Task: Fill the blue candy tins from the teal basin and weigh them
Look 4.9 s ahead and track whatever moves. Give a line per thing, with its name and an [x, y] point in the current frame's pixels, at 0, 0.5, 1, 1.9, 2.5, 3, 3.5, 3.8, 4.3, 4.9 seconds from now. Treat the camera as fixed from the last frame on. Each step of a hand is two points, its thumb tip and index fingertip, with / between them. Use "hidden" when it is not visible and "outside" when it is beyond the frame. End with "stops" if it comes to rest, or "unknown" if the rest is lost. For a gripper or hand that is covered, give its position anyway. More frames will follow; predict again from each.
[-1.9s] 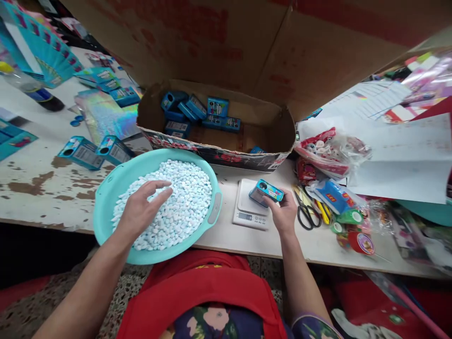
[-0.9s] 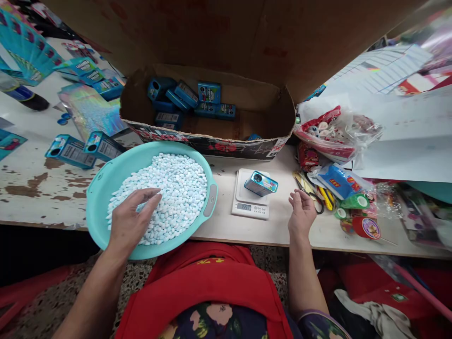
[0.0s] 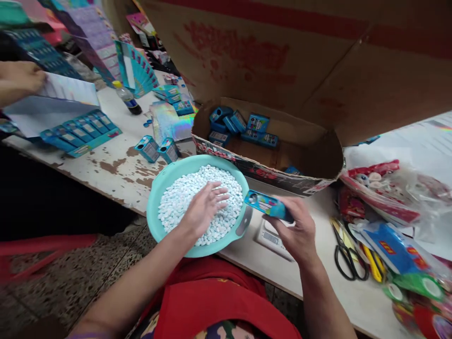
blue candy tin: [267, 204] [250, 191] [235, 190] [227, 187] [242, 186] [181, 173] [137, 164] stops
blue candy tin: [257, 121] [257, 121] [257, 121] [257, 121] [257, 121] [257, 121] [256, 128] [274, 133] [289, 228] [229, 215]
left hand: [214, 184]/[222, 186] [221, 183]/[227, 183] [221, 151]/[223, 155] [218, 160]/[223, 162] [218, 191]/[217, 164] unknown
right hand: [268, 213]/[272, 199] [249, 199]/[252, 186] [234, 196]/[239, 184] [227, 194]/[231, 183] [239, 194]/[244, 185] [276, 131]/[278, 123] [255, 124]/[258, 122] [271, 139]/[276, 132] [301, 229]/[288, 221] [251, 211]/[230, 201]

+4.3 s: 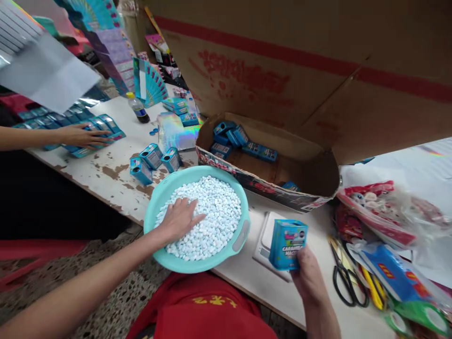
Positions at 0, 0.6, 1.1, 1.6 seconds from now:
blue candy tin: [288, 245] [229, 230] [262, 233] [260, 225]
left hand: [201, 213]/[197, 202] [226, 227]/[229, 209] [221, 197]/[221, 187] [222, 210]/[219, 207]
right hand: [300, 246]/[287, 237] [252, 225]/[231, 214] [274, 225]/[271, 217] [269, 219]/[268, 212]

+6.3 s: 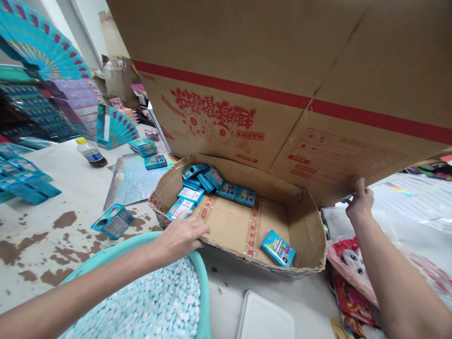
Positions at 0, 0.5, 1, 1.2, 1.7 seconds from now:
large cardboard sheet with red print: [282, 94] [270, 105] [259, 114] [261, 110] [263, 106]
left hand: [201, 238]/[207, 234] [165, 244]/[164, 241] [159, 239]/[147, 238] [164, 234]/[154, 233] [167, 232]/[157, 230]

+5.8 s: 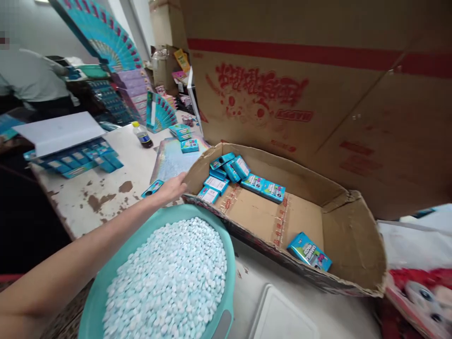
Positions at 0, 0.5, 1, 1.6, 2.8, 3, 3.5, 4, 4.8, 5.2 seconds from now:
blue candy tin: hidden hidden hidden outside outside outside [170, 312] [174, 303] [168, 308] [182, 312]
large cardboard sheet with red print: hidden [410, 52] [276, 146] stops
left hand: [185, 187]/[190, 179] [189, 179]/[189, 172] [192, 175]/[185, 168] [187, 263]/[190, 245] [166, 243]/[170, 248] [166, 236]/[171, 241] [154, 243]/[159, 243] [160, 247]/[164, 253] [159, 251]/[169, 254] [163, 245]/[168, 266]

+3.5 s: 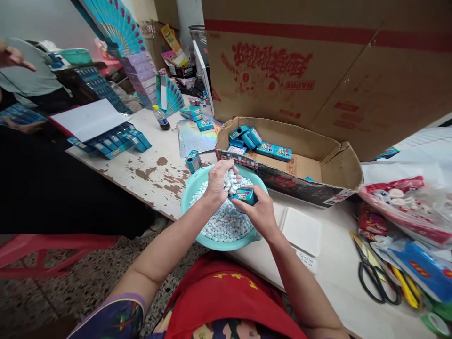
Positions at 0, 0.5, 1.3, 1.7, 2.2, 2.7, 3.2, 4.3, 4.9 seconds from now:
blue candy tin: [244, 196] [244, 194] [242, 195] [250, 196] [261, 196] [240, 200] [240, 194] [243, 195] [270, 199]
left hand: [234, 158]/[230, 165] [239, 159]/[234, 170] [239, 160]/[238, 169] [236, 162]/[237, 177] [240, 201]/[237, 201] [231, 165]/[228, 171] [237, 163]/[231, 170] [241, 161]/[238, 170] [240, 192]/[237, 192]
right hand: [234, 198]/[241, 189] [233, 197]/[240, 187] [234, 198]/[241, 188] [245, 202]/[252, 190] [256, 199]/[264, 188] [232, 201]/[239, 192] [230, 199]/[238, 189] [233, 198]/[241, 187] [265, 202]/[274, 190]

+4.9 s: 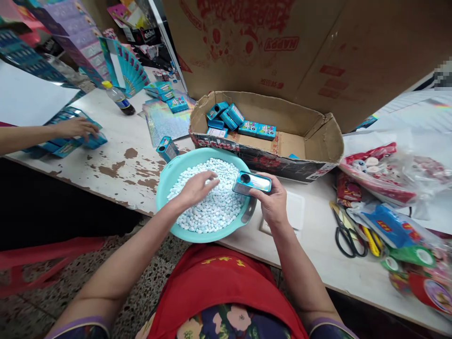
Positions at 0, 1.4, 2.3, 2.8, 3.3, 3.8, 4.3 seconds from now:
blue candy tin: [252, 185] [280, 192] [297, 204] stops
left hand: [220, 180]/[218, 180] [212, 182]/[208, 179] [212, 202]/[210, 199] [211, 205]/[208, 206] [206, 200]/[204, 199] [220, 182]/[216, 184] [293, 194]/[297, 200]
right hand: [246, 189]/[256, 174] [275, 197]/[285, 185] [343, 224]/[341, 224] [330, 220]/[330, 219] [324, 218]/[326, 216] [327, 222]/[328, 220] [339, 234]/[339, 232]

